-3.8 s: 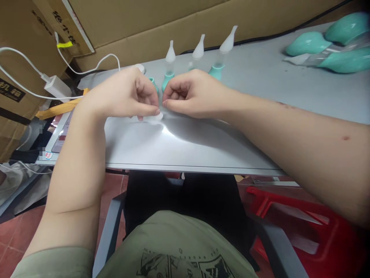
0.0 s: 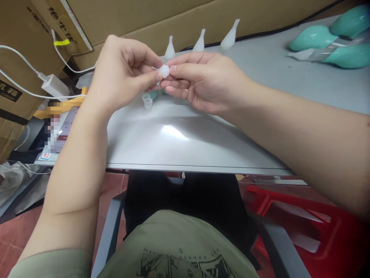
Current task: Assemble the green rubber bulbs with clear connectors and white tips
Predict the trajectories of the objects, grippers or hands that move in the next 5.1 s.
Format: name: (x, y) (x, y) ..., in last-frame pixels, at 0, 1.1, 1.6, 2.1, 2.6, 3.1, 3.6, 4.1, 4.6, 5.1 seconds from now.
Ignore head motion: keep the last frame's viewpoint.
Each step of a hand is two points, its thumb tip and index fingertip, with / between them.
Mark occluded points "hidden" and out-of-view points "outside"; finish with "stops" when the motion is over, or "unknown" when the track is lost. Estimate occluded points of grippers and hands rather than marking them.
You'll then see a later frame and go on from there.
white silicone tip: (164, 71) (150, 106) (155, 112) (149, 115) stops
green rubber bulb: (164, 90) (164, 90) (164, 90) (164, 90) (177, 75) (175, 57) (185, 44) (184, 37) (176, 42) (175, 73)
white silicone tip: (170, 49) (170, 49) (170, 49) (170, 49) (174, 47) (205, 19) (232, 3) outside outside (232, 2)
clear plastic connector: (169, 64) (169, 64) (169, 64) (169, 64) (175, 62) (184, 44) (193, 38) (198, 29) (217, 4) (194, 48)
left hand: (168, 81)/(168, 73) (153, 108)/(150, 105) (151, 115)/(149, 111) (182, 61)/(158, 49) (183, 65)/(178, 70) (184, 48)/(186, 48) (199, 47)/(192, 54) (192, 43)/(191, 49) (188, 43)/(191, 55) (178, 76)/(182, 65)
right hand: (156, 63)/(167, 66) (168, 106)/(159, 108) (167, 111)/(159, 115) (177, 62)/(177, 72) (188, 48)/(183, 59) (186, 25)/(183, 43) (163, 9)/(169, 43) outside/(209, 15) outside (198, 3)/(214, 27)

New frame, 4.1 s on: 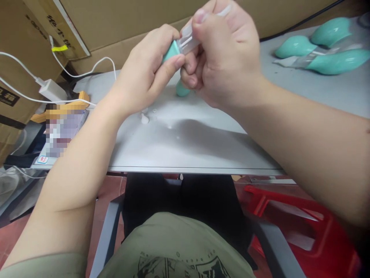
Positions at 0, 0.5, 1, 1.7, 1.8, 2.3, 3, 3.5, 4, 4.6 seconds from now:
green rubber bulb: (172, 53) (165, 57) (168, 80) (167, 94) stops
white silicone tip: (220, 15) (226, 6) (216, 20) (193, 49) (193, 49) (185, 55) (172, 93) (173, 119) stops
clear plastic connector: (187, 41) (204, 19) (184, 58) (174, 75) (173, 75) (168, 72) (151, 53) (156, 69) (165, 74) (164, 64)
left hand: (181, 55)/(181, 59) (177, 55)/(182, 65) (172, 82)/(175, 72) (168, 87)/(169, 90) (167, 87)/(169, 90) (177, 74)/(184, 77) (154, 66)/(167, 42) (176, 83)/(158, 77) (182, 89)/(164, 80) (184, 82)/(166, 75)
right hand: (187, 14)/(196, 30) outside/(207, 11) (187, 19)/(201, 40) (158, 64)/(182, 66) (158, 64)/(182, 66) (156, 71)/(184, 54) (164, 101)/(171, 95) (171, 128)/(173, 119) (151, 86)/(179, 73) (162, 68)/(173, 70)

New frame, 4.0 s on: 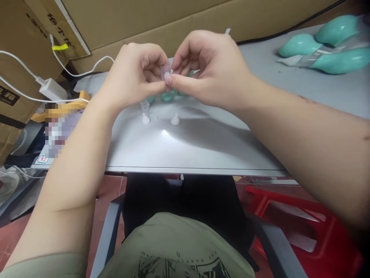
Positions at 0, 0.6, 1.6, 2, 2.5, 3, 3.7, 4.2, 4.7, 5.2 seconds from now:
clear plastic connector: (166, 73) (166, 63) (170, 73) (171, 73) (171, 76) (174, 75) (171, 81) (173, 81) (170, 73) (169, 72)
left hand: (185, 89)/(166, 80) (186, 81)/(167, 74) (184, 71)/(167, 74) (186, 69)/(168, 77) (187, 72)/(168, 79) (189, 73)/(168, 79) (189, 75)/(170, 85) (179, 70)/(172, 84) (192, 60)/(168, 76) (189, 67)/(169, 73)
right hand: (153, 86)/(182, 72) (164, 67)/(175, 69) (159, 71)/(177, 66) (161, 63)/(179, 68) (168, 73)/(178, 72) (175, 67)/(182, 67) (176, 77)/(178, 77) (165, 81)/(178, 74) (167, 71)/(170, 67) (162, 46)/(171, 63)

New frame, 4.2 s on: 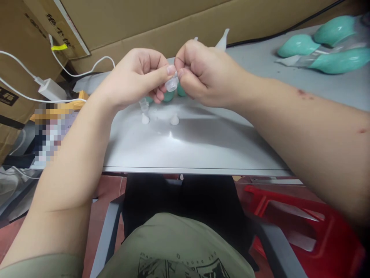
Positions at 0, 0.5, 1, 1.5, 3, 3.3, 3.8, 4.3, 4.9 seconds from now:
clear plastic connector: (172, 81) (169, 73) (167, 72) (169, 73) (171, 82) (172, 83) (171, 86) (168, 85) (170, 89)
left hand: (178, 70)/(171, 84) (190, 60)/(167, 76) (187, 66)/(167, 73) (192, 59)/(166, 76) (190, 72)/(168, 85) (194, 71)/(170, 86) (187, 83)/(167, 88) (184, 84)/(164, 86) (185, 87)/(169, 90)
right hand: (164, 81)/(177, 74) (166, 71)/(169, 67) (160, 46)/(170, 63) (160, 58)/(172, 63) (168, 79)/(177, 77) (172, 78)/(178, 79) (176, 81)/(183, 88) (174, 76)/(178, 78) (175, 85)/(180, 84)

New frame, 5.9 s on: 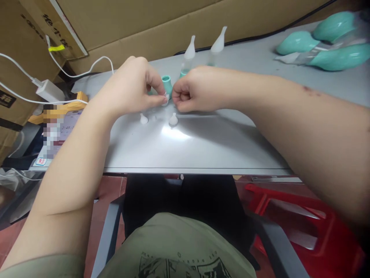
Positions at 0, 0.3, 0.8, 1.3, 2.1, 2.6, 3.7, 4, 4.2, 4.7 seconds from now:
white silicone tip: (173, 119) (173, 119) (173, 119) (180, 93) (173, 56) (173, 52) (172, 51) (170, 46) stops
left hand: (167, 99)/(163, 103) (166, 104)/(162, 110) (180, 106)/(175, 106) (181, 84)/(178, 90) (179, 68)/(181, 52) (176, 69)/(174, 61) (174, 58)/(174, 57) (183, 50)/(171, 53) (176, 51)/(174, 54) (171, 50)/(171, 59)
right hand: (182, 108)/(181, 108) (182, 100)/(180, 103) (176, 92)/(180, 92) (177, 71)/(178, 73) (174, 52)/(172, 46) (178, 46)/(175, 43) (176, 41)/(175, 45) (174, 43)/(175, 43) (177, 41)/(178, 45) (172, 47)/(174, 43)

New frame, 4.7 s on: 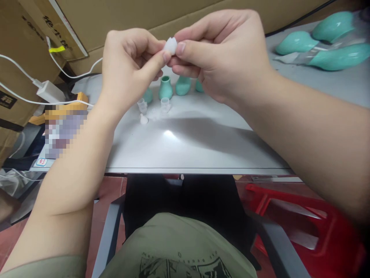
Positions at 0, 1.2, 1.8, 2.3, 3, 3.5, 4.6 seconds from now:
white silicone tip: (171, 46) (167, 117) stops
green rubber bulb: (183, 86) (183, 86) (184, 84) (188, 54) (174, 52) (186, 44) (190, 85)
white tip with clear connector: (188, 51) (188, 51) (192, 55) (197, 47) (210, 23) (236, 13) (213, 53)
left hand: (171, 51)/(171, 60) (160, 117)/(158, 121) (175, 84)/(169, 89) (182, 67)/(193, 46) (180, 57)/(178, 67) (193, 47)/(188, 63) (186, 75)/(204, 69)
right hand: (173, 48)/(174, 43) (186, 112)/(184, 122) (191, 65)/(184, 50) unknown

